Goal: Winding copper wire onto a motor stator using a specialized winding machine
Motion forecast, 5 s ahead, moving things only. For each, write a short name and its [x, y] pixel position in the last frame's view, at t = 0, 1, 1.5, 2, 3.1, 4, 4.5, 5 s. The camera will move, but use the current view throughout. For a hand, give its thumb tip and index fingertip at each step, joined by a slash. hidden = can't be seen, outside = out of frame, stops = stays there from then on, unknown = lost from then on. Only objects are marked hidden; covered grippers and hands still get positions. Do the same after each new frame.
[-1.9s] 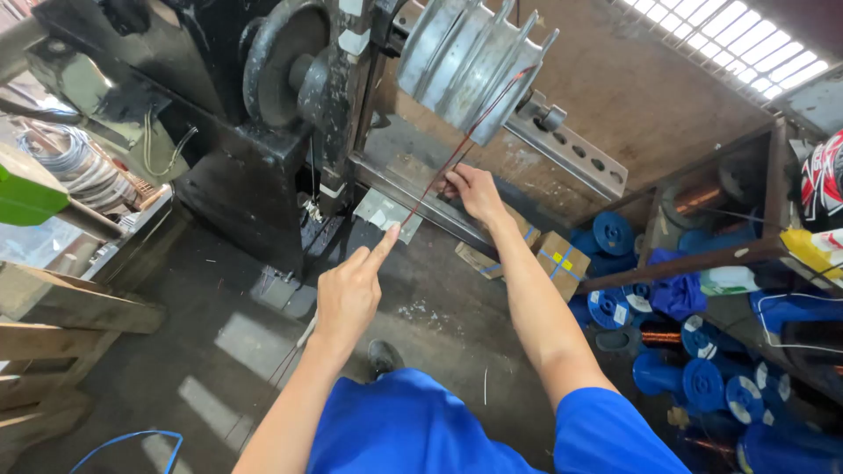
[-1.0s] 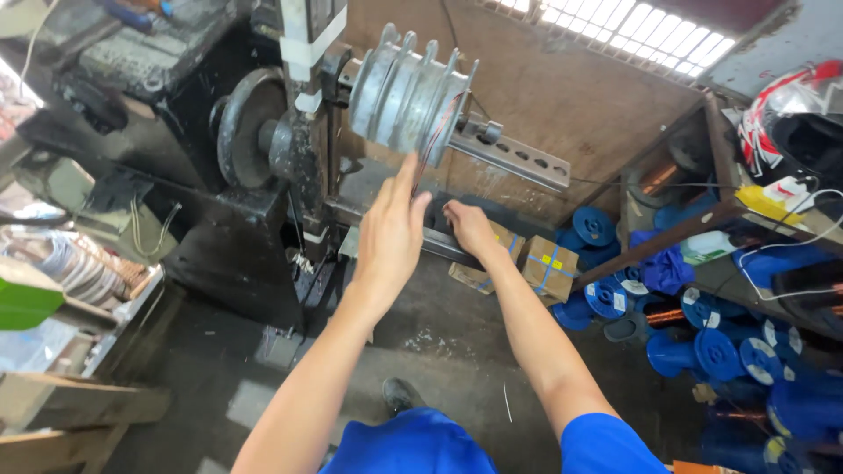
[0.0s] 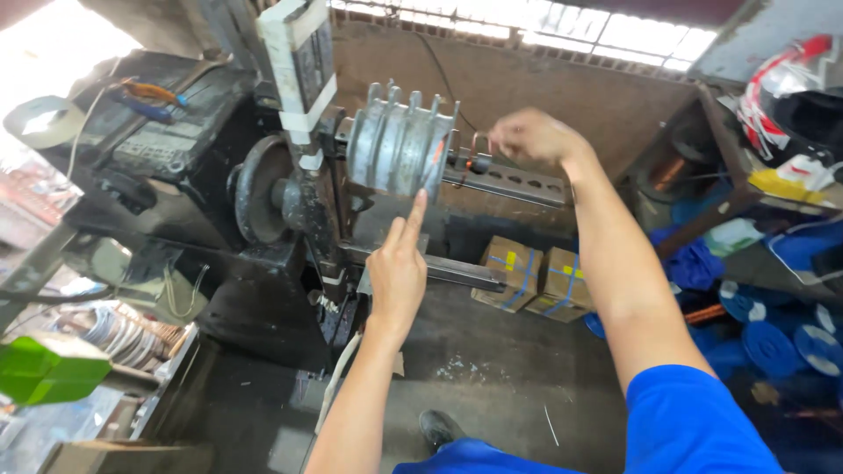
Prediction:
copper wire strands: [436, 158] [434, 161] [431, 165] [437, 158] [438, 178] [434, 231] [439, 278] [473, 248]
white wire guide tube: [339, 373] [339, 373] [339, 373] [339, 373] [339, 373] [357, 464] [374, 391] [345, 419]
left hand: [407, 237]/[426, 193] [404, 241]/[422, 203] [403, 246]/[417, 206] [408, 249]/[419, 210] [403, 278]/[418, 237] [399, 366]/[413, 366] [394, 389]/[403, 394] [380, 370]/[383, 365]
right hand: [496, 135]/[497, 153] [478, 151]/[481, 153] [503, 162]/[491, 162] [508, 187]/[512, 186] [489, 169]/[488, 173] [401, 431]/[395, 429] [416, 397]/[415, 395] [363, 409]/[359, 410]

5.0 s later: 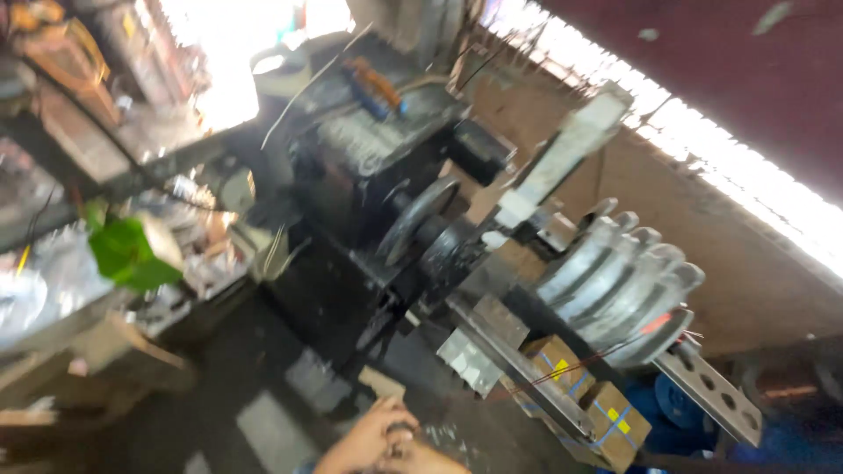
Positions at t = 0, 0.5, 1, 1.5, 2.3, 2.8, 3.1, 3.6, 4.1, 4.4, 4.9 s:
copper wire strands: [566, 369] [478, 415] [415, 473] [409, 462] [478, 382] [486, 382] [486, 376] [493, 386] [501, 389] [484, 451] [562, 411]
left hand: [412, 435]/[417, 431] [268, 318]/[259, 294] [274, 296]/[253, 273] [270, 328]/[272, 313] outside outside outside outside outside outside outside
right hand: [373, 461]/[367, 458] [354, 455]/[343, 468] outside outside outside outside outside outside outside outside outside/[496, 465]

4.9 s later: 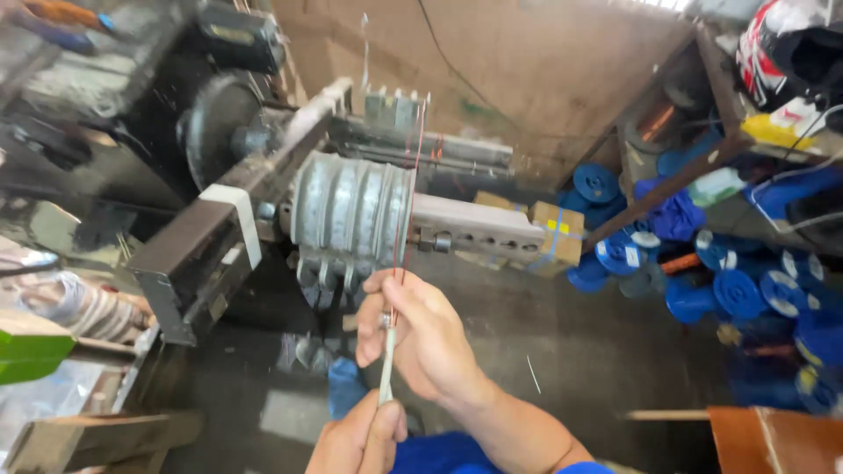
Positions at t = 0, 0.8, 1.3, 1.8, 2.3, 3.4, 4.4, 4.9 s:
copper wire strands: [408, 224] [394, 247] [407, 285] [417, 235] [414, 206] [418, 235] [423, 218] [426, 267]
white wire guide tube: [389, 358] [370, 393] [386, 386] [400, 322] [394, 294] [391, 339] [391, 337] [387, 362]
left hand: [392, 408]/[395, 446] [370, 443]/[376, 467] [384, 425]/[391, 417] [392, 366]/[408, 363] [387, 333]/[405, 337] [386, 368]/[397, 376] [385, 370]/[393, 381] [384, 383]/[397, 390]
right hand: [389, 287]/[368, 293] [365, 310]/[349, 316] [339, 383]/[328, 410] [356, 342]/[331, 351] [358, 317]/[335, 328] [371, 359]/[369, 363] [370, 358]/[367, 362] [368, 374]/[363, 379]

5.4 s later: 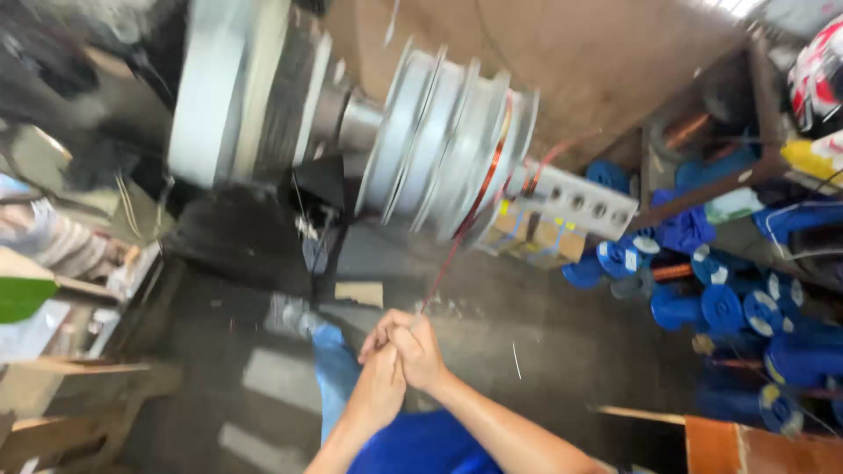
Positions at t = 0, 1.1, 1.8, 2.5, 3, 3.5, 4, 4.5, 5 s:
copper wire strands: [457, 246] [452, 236] [448, 225] [445, 255] [443, 232] [444, 223] [453, 247] [457, 223] [467, 223]
white wire guide tube: [416, 323] [414, 326] [410, 323] [405, 350] [402, 332] [405, 330] [416, 332] [420, 331] [428, 330]
left hand: [401, 347]/[410, 358] [396, 365]/[410, 371] [395, 360]/[399, 377] [394, 375]/[407, 377] [390, 361]/[401, 369] [395, 358]/[399, 376] [403, 368]/[402, 395] stops
right hand: [388, 334]/[384, 341] [384, 358]/[380, 366] [381, 349]/[380, 358] [387, 367]/[377, 378] [385, 351]/[375, 362] [390, 344]/[379, 356] [390, 357]/[379, 369] [390, 359]/[379, 369] [393, 360]/[384, 374]

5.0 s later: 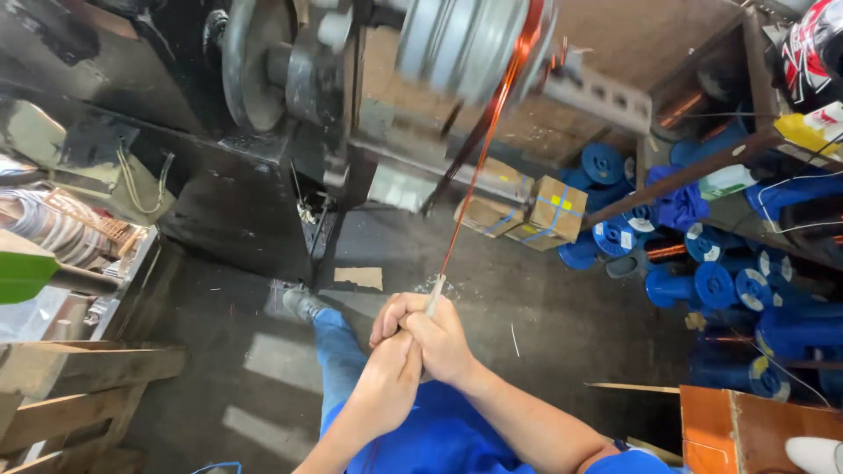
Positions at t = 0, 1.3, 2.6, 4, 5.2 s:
copper wire strands: [470, 191] [462, 221] [457, 198] [441, 251] [455, 204]
white wire guide tube: [433, 298] [425, 326] [419, 307] [403, 342] [419, 306]
left hand: [414, 340]/[407, 367] [404, 360]/[401, 385] [405, 344]/[405, 370] [401, 371]/[398, 400] [408, 342]/[412, 363]
right hand: [401, 324]/[392, 337] [397, 338]/[382, 361] [400, 338]/[390, 345] [385, 363]/[358, 365] [403, 326]/[402, 336]

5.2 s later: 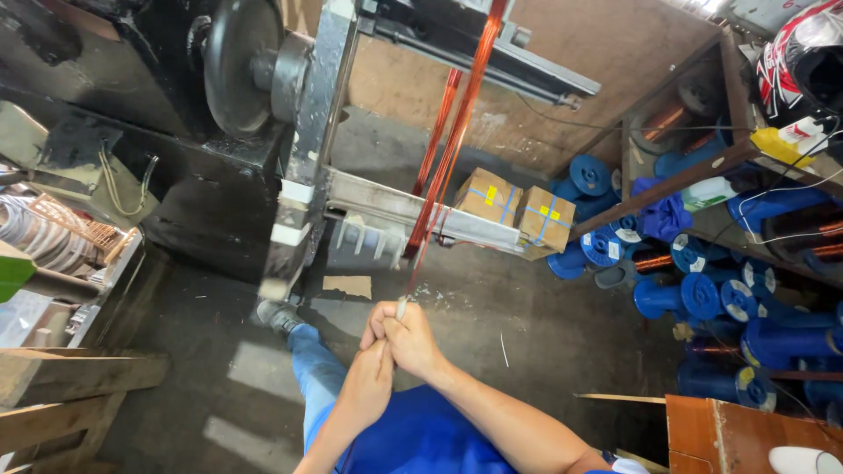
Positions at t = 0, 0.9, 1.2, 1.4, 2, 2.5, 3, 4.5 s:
copper wire strands: [437, 208] [434, 240] [450, 198] [461, 167] [442, 206] [448, 209] [446, 203] [450, 194]
white wire guide tube: [400, 309] [399, 319] [410, 292] [423, 265] [396, 305] [409, 310] [407, 317] [413, 298]
left hand: [389, 346]/[393, 367] [392, 360]/[396, 382] [395, 339]/[399, 364] [409, 310]/[411, 348] [385, 345]/[381, 375] [397, 349]/[390, 385] [395, 357]/[390, 388] [402, 339]/[394, 377]
right hand: [384, 330]/[382, 339] [376, 341]/[382, 354] [376, 321]/[390, 331] [385, 294]/[401, 305] [372, 327]/[376, 337] [376, 333]/[388, 345] [381, 341]/[388, 352] [389, 326]/[396, 337]

